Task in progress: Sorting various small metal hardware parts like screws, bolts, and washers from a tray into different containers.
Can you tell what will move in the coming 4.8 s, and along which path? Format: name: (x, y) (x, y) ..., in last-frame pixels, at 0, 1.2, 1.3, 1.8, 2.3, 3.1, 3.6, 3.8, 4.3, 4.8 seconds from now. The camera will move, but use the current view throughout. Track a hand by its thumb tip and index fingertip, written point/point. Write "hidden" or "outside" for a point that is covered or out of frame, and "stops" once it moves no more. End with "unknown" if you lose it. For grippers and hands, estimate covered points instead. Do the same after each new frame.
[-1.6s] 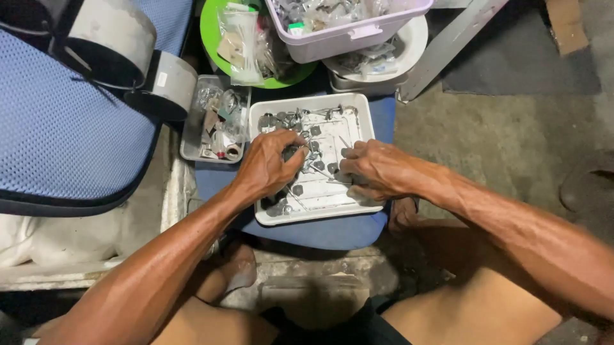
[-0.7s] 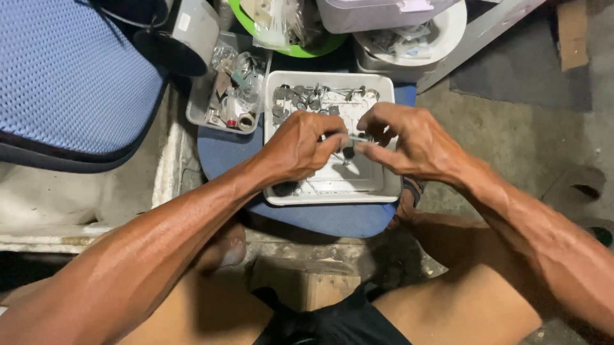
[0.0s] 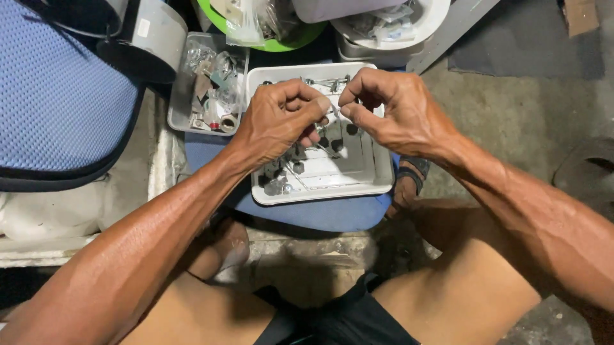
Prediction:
silver screw with washer: hidden (327, 84) (330, 83) (344, 104) (333, 92) hidden hidden hidden hidden hidden
long silver screw: hidden hidden hidden hidden hidden hidden (337, 82) (340, 83) (345, 79) (330, 65)
left hand: (325, 105)/(325, 108) (310, 80)/(313, 84) (319, 85)/(315, 72) (329, 100)/(331, 109) (336, 89)/(331, 96) (296, 103)/(292, 106) (336, 89)/(333, 87) (335, 83)/(322, 99) (336, 80)/(331, 93) (317, 70)/(316, 88)
right hand: (348, 106)/(343, 101) (350, 98)/(344, 75) (355, 83)/(354, 72) (348, 105)/(350, 96) (335, 91)/(350, 94) (358, 86)/(360, 86) (357, 83)/(347, 81) (350, 79)/(350, 77) (351, 81)/(358, 69) (346, 52)/(349, 57)

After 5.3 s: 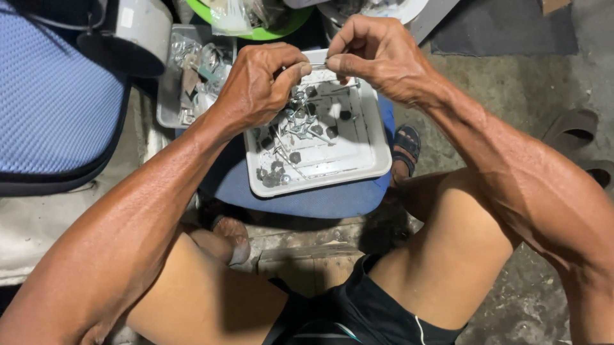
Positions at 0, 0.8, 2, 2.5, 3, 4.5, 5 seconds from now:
long silver screw: (318, 65) (333, 69) (320, 95) (319, 85) (331, 79) hidden hidden
left hand: (309, 63)/(307, 75) (310, 75)/(306, 79) (304, 96)/(308, 92) (308, 95)/(304, 80) (317, 80)/(317, 77) (286, 86)/(289, 91) (280, 87)/(283, 87)
right hand: (328, 63)/(334, 59) (356, 72)/(346, 64) (336, 98)/(334, 98) (335, 90)/(339, 89) (349, 78)/(355, 85) (339, 109)/(334, 105) (314, 104)/(301, 94)

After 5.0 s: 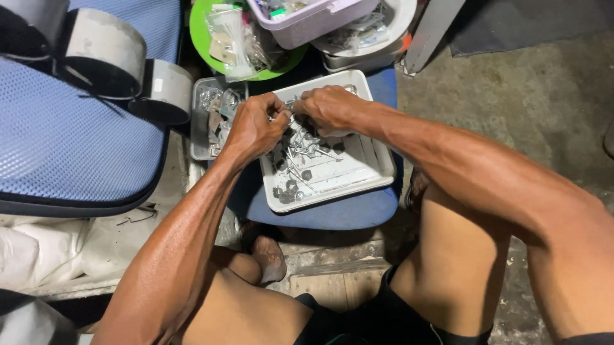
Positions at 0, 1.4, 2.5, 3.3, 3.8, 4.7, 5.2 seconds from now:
silver screw with washer: hidden hidden (284, 102) (312, 114) (310, 97) (323, 114) (323, 111)
left hand: (283, 115)/(286, 115) (308, 112)/(311, 117) (277, 100)/(286, 99) (303, 112)/(303, 108) (293, 106)/(295, 100) (314, 120)/(313, 113) (317, 111)/(316, 112)
right hand: (319, 125)/(307, 118) (326, 108)/(328, 102) (346, 110)/(350, 107) (328, 115)/(321, 102) (329, 97)/(333, 100) (331, 112)/(336, 113) (323, 116)/(321, 103)

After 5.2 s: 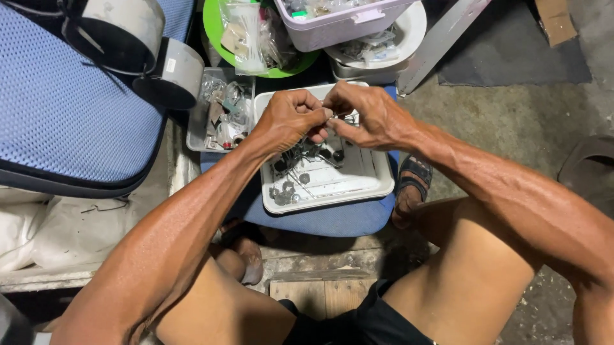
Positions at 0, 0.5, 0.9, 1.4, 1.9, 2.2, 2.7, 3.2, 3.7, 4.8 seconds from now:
left hand: (328, 115)/(326, 117) (295, 122)/(291, 125) (277, 100)/(280, 102) (271, 117)/(267, 115) (285, 107)/(290, 101) (287, 96)/(286, 98) (286, 96)/(286, 96) (350, 40)/(348, 46) (340, 74)/(334, 73) (320, 121)/(327, 124)
right hand: (331, 122)/(331, 109) (348, 133)/(345, 124) (315, 138)/(296, 129) (304, 138)/(302, 139) (329, 110)/(329, 115) (313, 108)/(295, 104) (307, 111)/(311, 112) (320, 115)/(329, 115) (332, 124)/(340, 131) (341, 111)/(337, 100)

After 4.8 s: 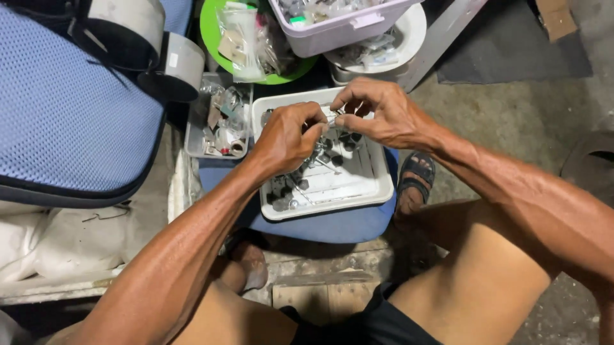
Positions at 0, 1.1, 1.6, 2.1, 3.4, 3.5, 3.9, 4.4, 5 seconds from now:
silver screw with washer: (332, 120) (332, 107) (337, 102) (339, 101) hidden hidden hidden hidden hidden
silver screw with washer: hidden hidden hidden hidden (327, 102) (322, 98) (320, 84) (325, 97) (323, 96)
left hand: (320, 127)/(326, 131) (323, 110)/(320, 113) (332, 98)/(321, 101) (329, 102)/(326, 104) (323, 96)/(311, 95) (317, 82)/(314, 82) (305, 82)/(307, 77) (320, 97)/(313, 92) (324, 101)/(313, 84)
right hand: (340, 118)/(336, 107) (330, 116)/(328, 101) (333, 104)/(335, 103) (331, 107)/(345, 106) (338, 120)/(337, 114) (333, 110)/(331, 102) (337, 88)/(335, 96) (339, 89)/(340, 100) (325, 108)/(318, 87)

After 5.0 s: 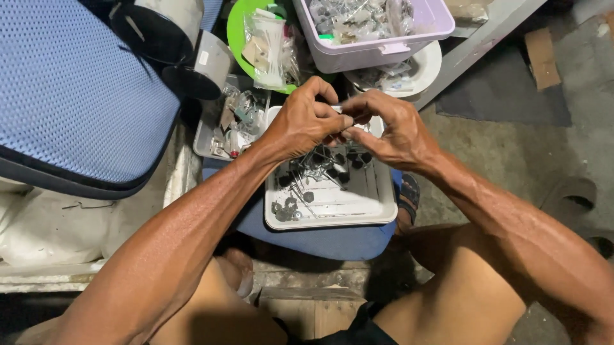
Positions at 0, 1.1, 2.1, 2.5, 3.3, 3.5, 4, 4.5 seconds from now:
left hand: (348, 123)/(337, 104) (314, 126)/(315, 127) (288, 162)/(290, 158) (283, 154)/(284, 154) (297, 154)/(291, 156) (312, 153)/(313, 155) (326, 155)/(325, 157) (357, 135)/(352, 135)
right hand: (346, 129)/(343, 108) (343, 167)/(337, 154) (356, 140)/(360, 134) (350, 146)/(348, 136) (347, 159)/(342, 151) (363, 138)/(360, 131) (380, 142)/(379, 136) (381, 129)/(384, 119)

